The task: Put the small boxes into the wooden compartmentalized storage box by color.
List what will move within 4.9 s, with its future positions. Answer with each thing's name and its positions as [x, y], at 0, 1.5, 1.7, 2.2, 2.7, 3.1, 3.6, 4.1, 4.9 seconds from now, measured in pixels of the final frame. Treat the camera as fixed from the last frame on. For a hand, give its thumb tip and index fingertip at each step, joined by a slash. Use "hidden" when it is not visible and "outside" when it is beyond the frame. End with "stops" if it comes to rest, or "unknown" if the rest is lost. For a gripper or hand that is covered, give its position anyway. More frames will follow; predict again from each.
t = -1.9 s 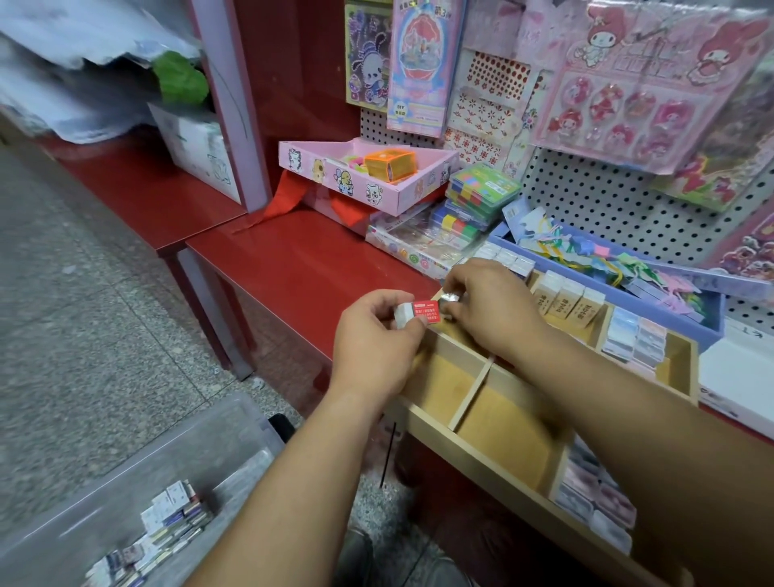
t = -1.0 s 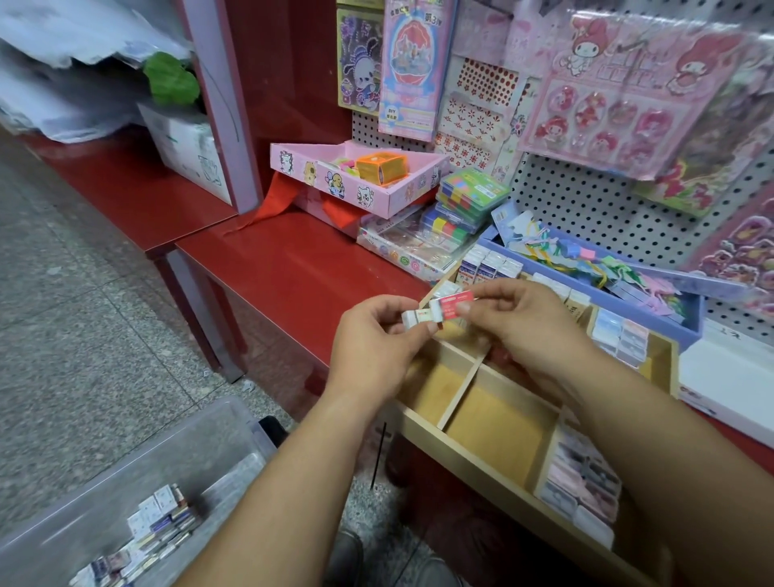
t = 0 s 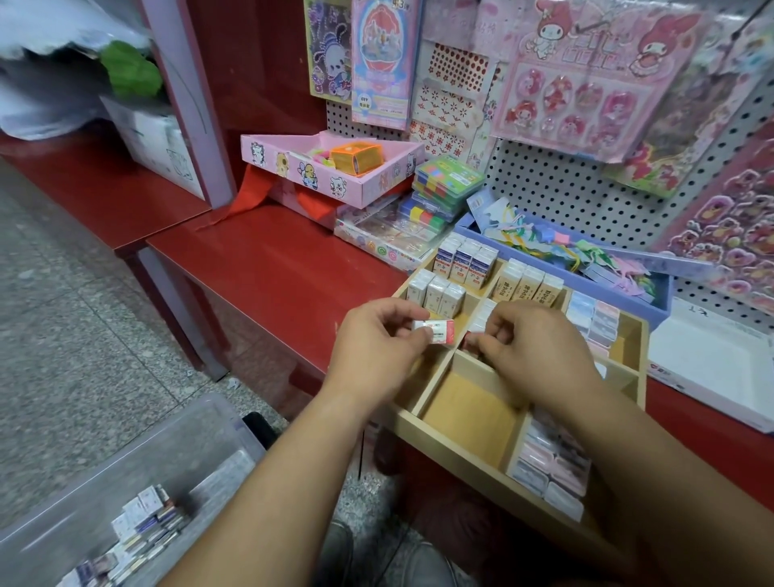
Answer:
clear plastic bin: [133, 502] [133, 502] [133, 502] [141, 558] [146, 563] [150, 563] stops
left hand: [429, 330]/[428, 320] [282, 388]/[284, 392] [158, 502]/[165, 509] [133, 557]/[125, 571] [133, 533]/[135, 552] [132, 525]/[127, 553] [129, 518]/[124, 552] [124, 521]/[118, 549] [110, 533]/[100, 554]
right hand: [468, 333]/[491, 343] [350, 409]/[370, 424] [256, 470]/[275, 474] [227, 441]/[250, 431] [226, 446]/[239, 420] [230, 446]/[240, 421] [225, 446]/[234, 421] stops

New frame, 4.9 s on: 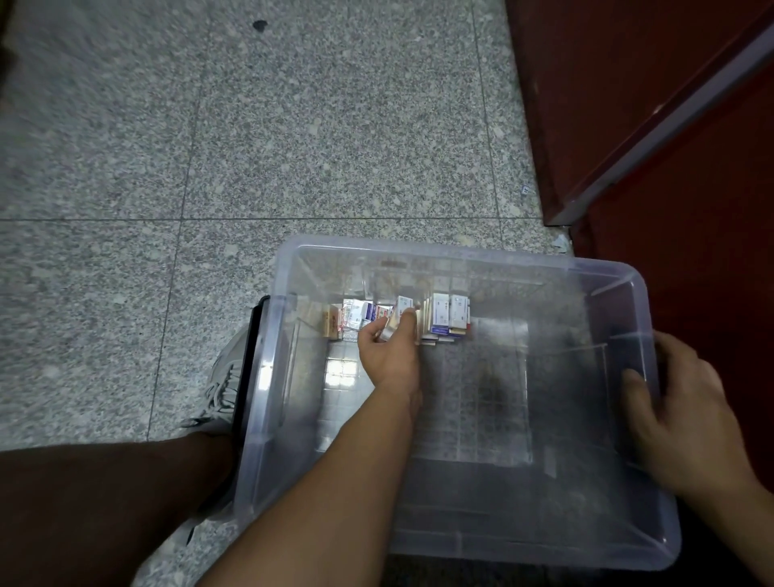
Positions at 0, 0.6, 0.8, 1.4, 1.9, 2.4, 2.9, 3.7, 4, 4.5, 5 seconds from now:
clear plastic bin: [457, 397] outside stops
small silver-white box: [402, 311] outside hidden hidden hidden hidden hidden hidden hidden hidden hidden
left hand: [414, 311]/[392, 317] outside/[741, 442] unknown
right hand: [630, 368]/[640, 336] outside unknown

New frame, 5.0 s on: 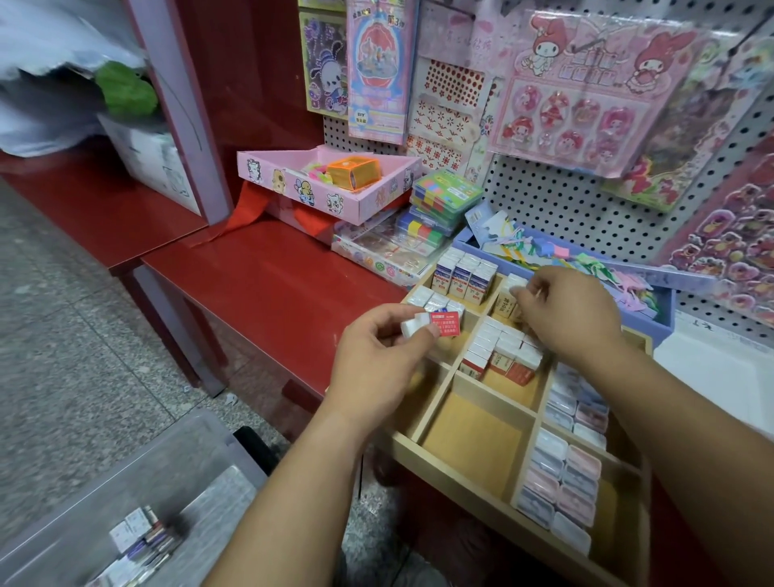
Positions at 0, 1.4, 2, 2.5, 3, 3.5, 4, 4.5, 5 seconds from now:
small red box: [440, 323] [496, 368] [469, 373] hidden hidden hidden hidden hidden hidden
small blue and white box: hidden [442, 327] [442, 327] [453, 312] [445, 266] [437, 277] stops
small tan box: hidden hidden hidden [425, 324] [405, 320] [406, 319] [408, 316] [523, 297] [508, 297]
left hand: [434, 327]/[427, 315] [435, 336]/[434, 320] [435, 338]/[428, 319] [444, 334]/[432, 315] [408, 322]/[402, 312] [409, 322]/[402, 312] [412, 318]/[402, 310] [434, 331]/[432, 322] [430, 332]/[428, 323]
right hand: [514, 285]/[529, 299] [492, 370]/[497, 358] [469, 364]/[471, 369] [457, 309]/[459, 311] [442, 276]/[455, 268] [444, 273]/[453, 269] [440, 260]/[445, 282] [535, 293]/[540, 290] [503, 294]/[514, 287]

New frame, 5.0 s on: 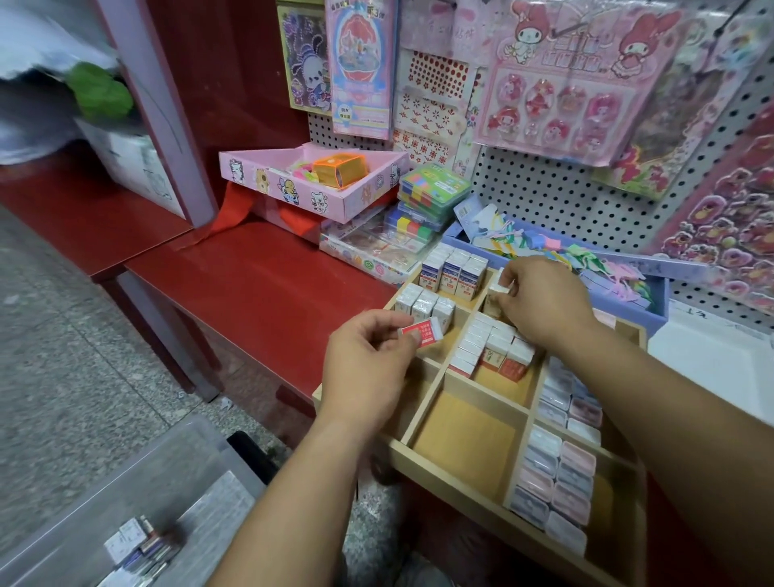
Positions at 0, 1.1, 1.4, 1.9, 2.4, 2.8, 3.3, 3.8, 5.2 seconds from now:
clear plastic bin: [135, 514] [135, 514] [135, 514] [135, 514] [135, 514] [171, 580] [184, 585] [188, 576] [185, 571]
small red box: [421, 333] [504, 357] [492, 359] hidden hidden hidden hidden hidden hidden
left hand: [418, 331]/[416, 322] [366, 335]/[361, 320] [378, 362]/[361, 340] [341, 363]/[322, 359] outside outside outside outside outside
right hand: [494, 289]/[504, 281] [506, 350]/[510, 337] [485, 353]/[495, 337] [433, 357]/[441, 364] [161, 528]/[187, 519] [187, 474]/[202, 434] [203, 485]/[216, 446] [220, 481]/[214, 443] [226, 480]/[230, 438]

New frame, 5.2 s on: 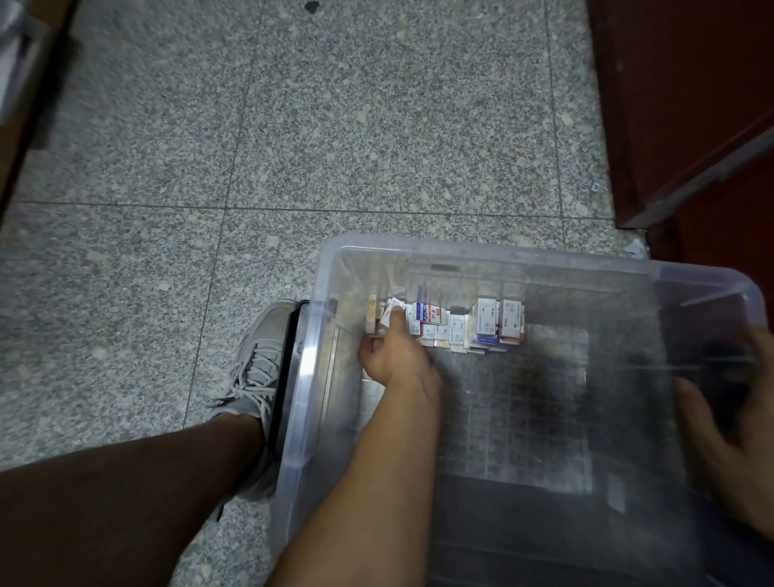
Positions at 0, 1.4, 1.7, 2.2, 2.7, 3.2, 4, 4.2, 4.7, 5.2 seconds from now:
clear plastic bin: [526, 411] [524, 421] [531, 430] outside stops
small silver-white box: [392, 311] [390, 313] [392, 320] [481, 330] hidden hidden hidden hidden hidden hidden
left hand: [402, 310]/[385, 320] [404, 310]/[395, 317] [409, 317]/[400, 325] [499, 337]/[475, 318] unknown
right hand: [664, 392]/[701, 339] [660, 389]/[700, 333] [657, 391]/[705, 347] [730, 439]/[722, 407] unknown

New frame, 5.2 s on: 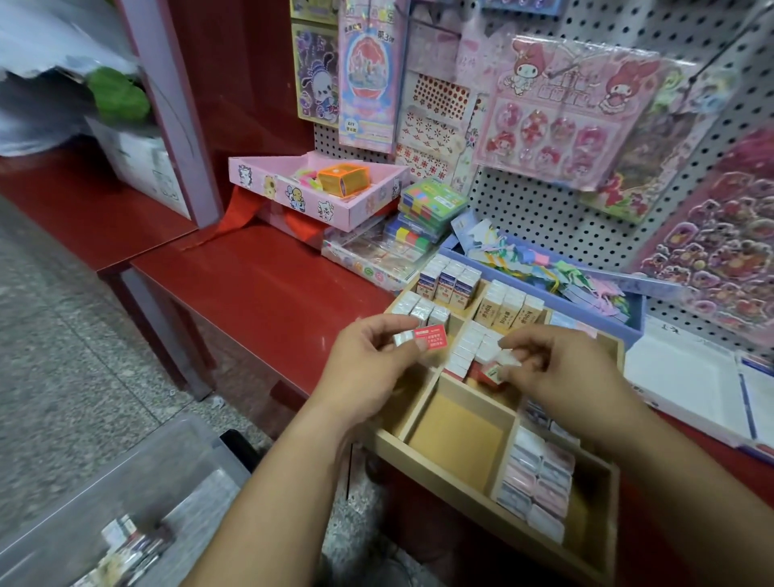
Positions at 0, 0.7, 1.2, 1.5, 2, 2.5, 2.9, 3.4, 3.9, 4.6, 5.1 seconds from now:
small white box with red end: [498, 367] [480, 369] hidden hidden hidden hidden hidden hidden hidden hidden hidden
small red box: [426, 338] [439, 341] [465, 346] [498, 366] [473, 378] [478, 375] [478, 375] [478, 375] [478, 375] [478, 375] hidden
small blue and white box: hidden hidden [431, 352] [430, 343] [432, 349] [462, 308] [450, 282] [448, 282] hidden hidden hidden
small blue and white box: hidden hidden hidden hidden hidden [428, 345] [410, 336] [402, 329] [402, 312] [429, 274] hidden
left hand: [425, 342]/[421, 325] [438, 346]/[434, 336] [454, 364]/[445, 346] [426, 349]/[424, 332] [433, 350]/[430, 340] [430, 349]/[424, 333] [414, 337]/[406, 327] [405, 329]/[398, 322] [390, 323]/[375, 318] [377, 347]/[361, 353] [358, 349]/[345, 354]
right hand: [498, 369]/[496, 349] [484, 343]/[485, 348] [474, 346]/[471, 348] [504, 362]/[507, 359] [477, 368]/[484, 380] [467, 305]/[467, 305] [449, 283]/[456, 275] [446, 274]/[457, 269] [412, 316]/[413, 308] [421, 280]/[436, 270] [408, 359]/[415, 364]

